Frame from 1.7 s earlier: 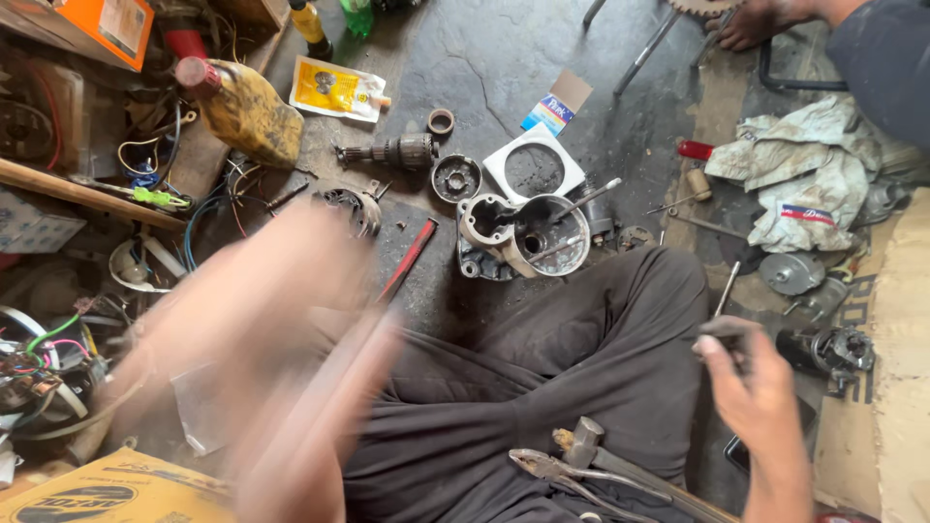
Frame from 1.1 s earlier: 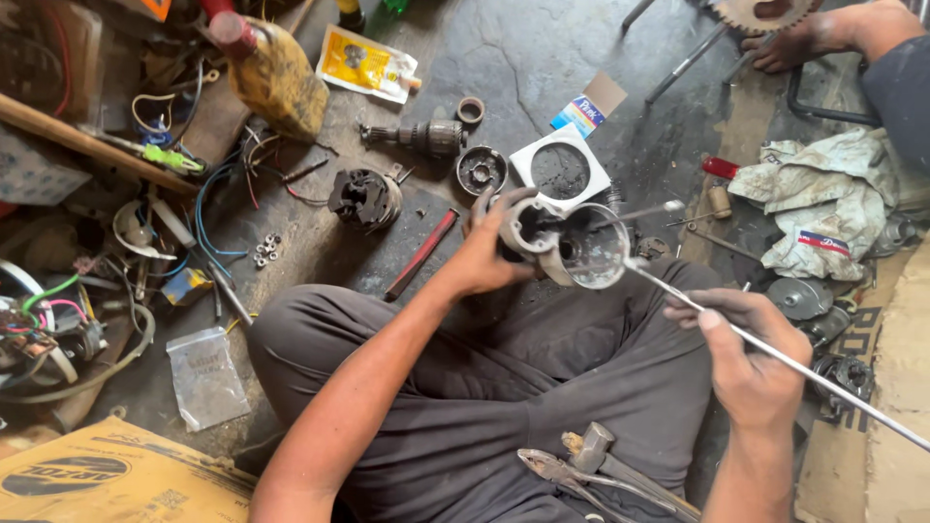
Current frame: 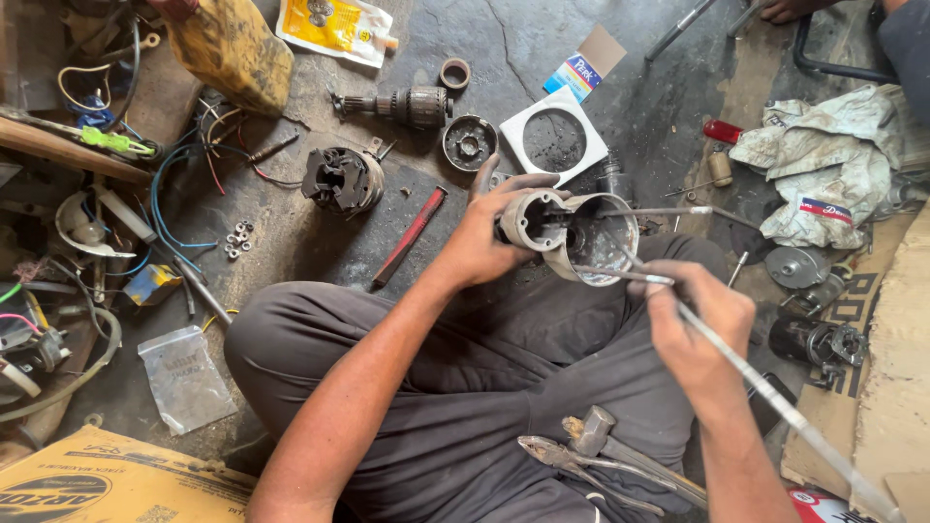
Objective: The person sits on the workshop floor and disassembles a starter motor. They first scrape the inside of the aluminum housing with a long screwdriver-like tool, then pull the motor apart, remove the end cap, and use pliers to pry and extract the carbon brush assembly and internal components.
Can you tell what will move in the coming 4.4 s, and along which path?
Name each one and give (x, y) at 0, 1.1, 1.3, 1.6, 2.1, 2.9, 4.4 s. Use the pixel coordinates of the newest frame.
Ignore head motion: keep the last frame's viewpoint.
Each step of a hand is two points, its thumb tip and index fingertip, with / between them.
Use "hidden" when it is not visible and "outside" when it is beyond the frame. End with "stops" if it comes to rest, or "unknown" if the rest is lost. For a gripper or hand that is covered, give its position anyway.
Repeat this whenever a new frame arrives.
aluminum starter motor housing: (571, 232) (566, 221) (567, 219) (572, 234) (563, 224) (573, 249) (573, 256)
long screwdriver-like metal rod: (734, 360) (727, 367) (725, 347) (837, 376) (688, 391) (609, 375) (581, 360)
left hand: (546, 257)/(563, 203) (537, 250)/(548, 181) (538, 247)/(549, 183) (540, 238)/(569, 203) (522, 231)/(571, 194) (583, 239)/(583, 233) (575, 242)/(577, 236)
right hand: (665, 284)/(654, 271) (638, 278)/(635, 272) (647, 264)/(641, 258) (828, 331)/(784, 359) (691, 415)/(700, 377) (609, 395)/(601, 360) (583, 377)/(577, 347)

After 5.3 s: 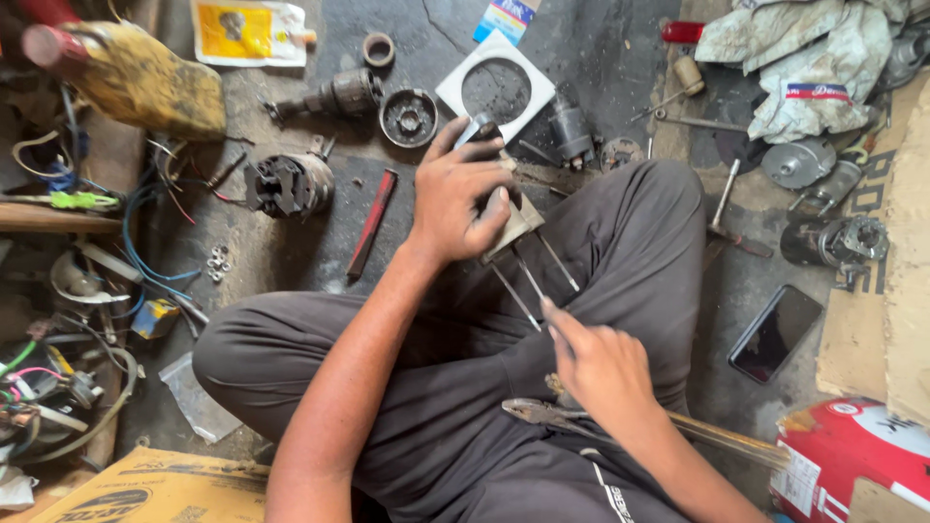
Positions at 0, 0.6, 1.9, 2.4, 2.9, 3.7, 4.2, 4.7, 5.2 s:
long screwdriver-like metal rod: (559, 320) (558, 325) (555, 310) (559, 313) (548, 310) (565, 320) (555, 302) (568, 317) (563, 300)
right hand: (557, 334)/(546, 301) (555, 340)/(544, 303) (556, 324)/(545, 298) (554, 319)/(541, 290) (545, 321)/(537, 290) (563, 339)/(548, 294) (562, 328)/(548, 286) (570, 334)/(555, 292) (568, 319)/(555, 286)

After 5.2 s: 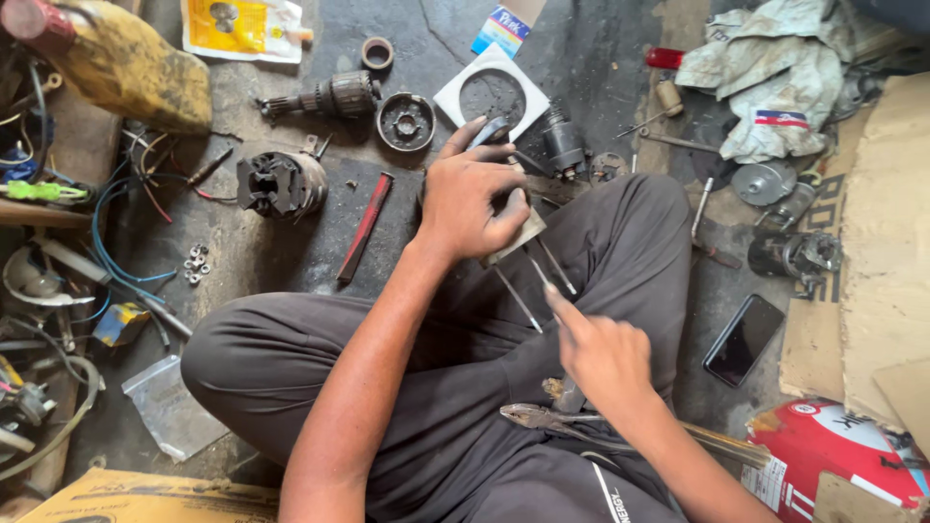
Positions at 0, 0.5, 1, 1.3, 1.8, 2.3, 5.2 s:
long screwdriver-like metal rod: (561, 305) (559, 302) (562, 322) (560, 316) (577, 335) (570, 331) (473, 98)
left hand: (518, 196)/(521, 188) (521, 198)/(522, 185) (522, 200)/(524, 190) (521, 202)/(523, 193) (520, 200)/(522, 191) (517, 201)/(521, 189) outside

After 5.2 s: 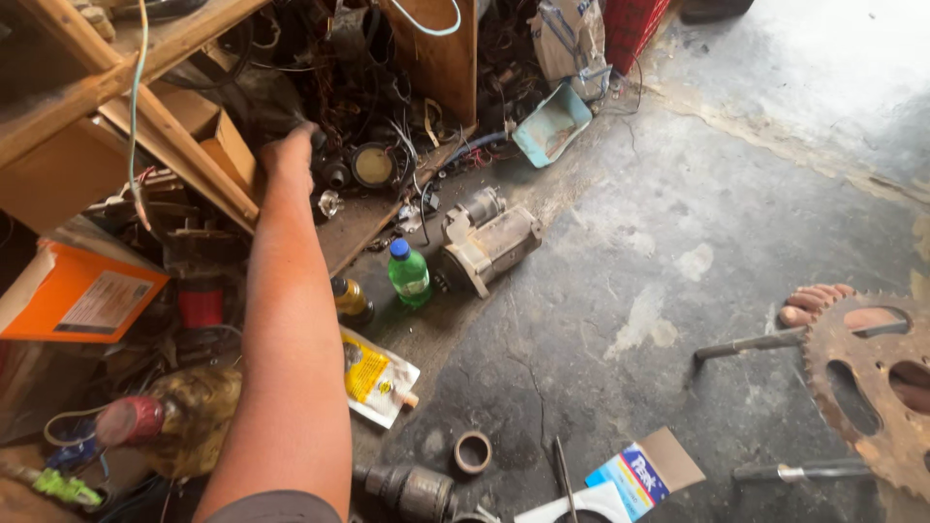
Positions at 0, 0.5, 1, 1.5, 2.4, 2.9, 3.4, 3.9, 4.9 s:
long screwdriver-like metal rod: (565, 482) (565, 482) (565, 482) (565, 482) (565, 482) (565, 482) (565, 482) (573, 495) (589, 522)
dirty translucent plastic bottle: (270, 108) (263, 96) (462, 191) hidden hidden hidden hidden hidden hidden
left hand: (312, 104)/(294, 125) (310, 105)/(254, 106) (433, 80)/(445, 90) unknown

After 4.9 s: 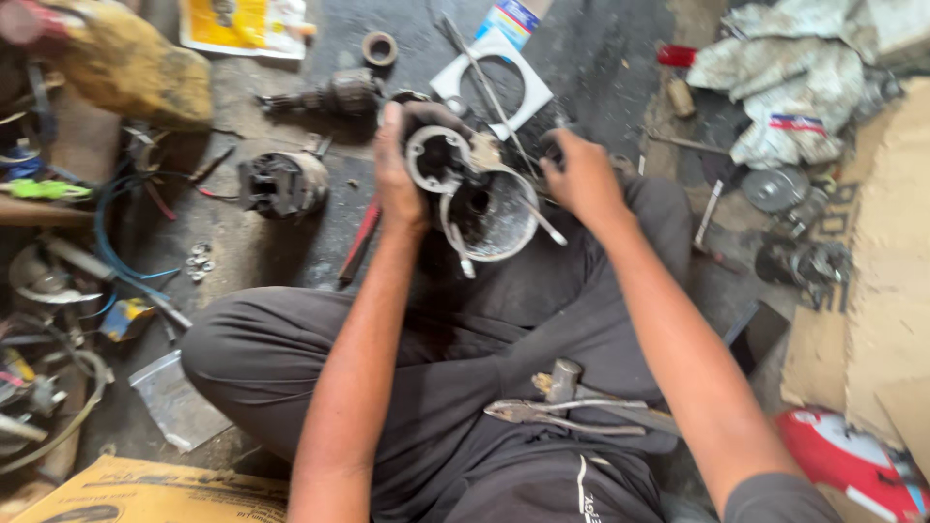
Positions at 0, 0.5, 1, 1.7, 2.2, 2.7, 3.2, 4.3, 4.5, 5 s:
aluminum starter motor housing: (474, 195) (482, 193) (486, 191) (493, 195) (491, 186) (492, 180) (495, 183) stops
long screwdriver-like metal rod: (497, 108) (650, 162) (664, 349) (553, 345) (571, 362) (563, 335) (585, 334) (553, 333) (573, 351) (576, 336)
left hand: (384, 106)/(444, 125) (404, 109)/(467, 126) (407, 115)/(467, 123) (448, 123)/(494, 137) (421, 115)/(468, 120) (417, 115)/(457, 117) (422, 118)/(453, 117) (437, 112)/(459, 108) (437, 111)/(466, 112) (433, 107)/(466, 115)
right hand: (545, 163)/(550, 139) (642, 169)/(644, 151) outside (507, 297)/(514, 296) (550, 321)/(549, 303) (541, 286)/(540, 273) (558, 277)/(551, 268) (523, 282)/(524, 267) (531, 277)/(530, 266) (556, 285)/(548, 278)

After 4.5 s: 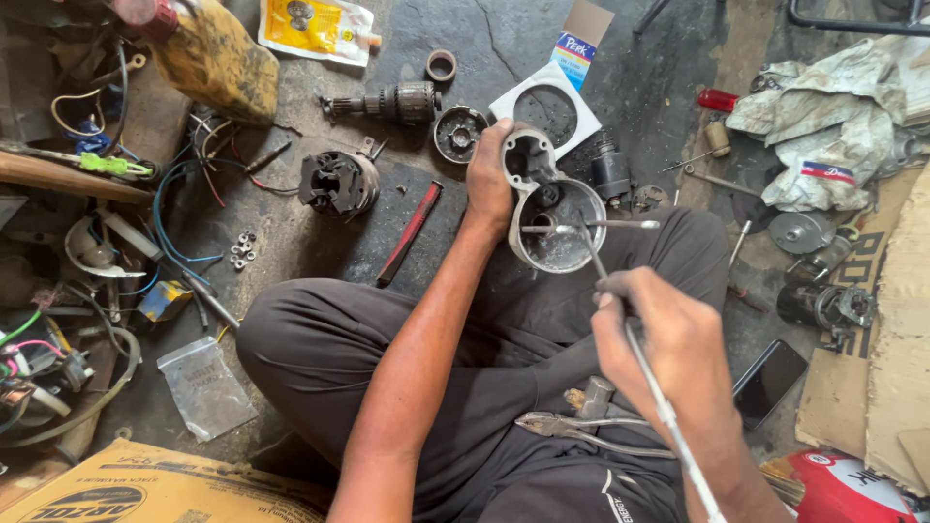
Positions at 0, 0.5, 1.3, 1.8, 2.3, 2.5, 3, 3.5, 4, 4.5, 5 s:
aluminum starter motor housing: (549, 205) (549, 202) (544, 203) (529, 217) (524, 211) (526, 211) (528, 212) (526, 211) (528, 213) (532, 212) (534, 208)
long screwdriver-like metal rod: (642, 363) (643, 350) (645, 379) (676, 355) (690, 317) (684, 310) (690, 328) (660, 354) (683, 354) (678, 350) (654, 340)
left hand: (498, 127)/(522, 131) (495, 123)/(525, 133) (495, 122)/(520, 134) (497, 123)/(537, 156) (498, 115)/(538, 158) (500, 115)/(538, 156) (499, 118)/(540, 158) (496, 118)/(537, 156) (497, 120)/(538, 154) (501, 120)/(541, 150) (503, 120)/(544, 150)
right hand: (602, 289)/(603, 278) (624, 299)/(616, 292) (614, 333)/(606, 319) (613, 322)/(599, 307) (619, 291)/(602, 285) (625, 293)/(607, 288) (618, 301)/(604, 298) (600, 314)/(592, 307) (605, 315)/(593, 304) stops

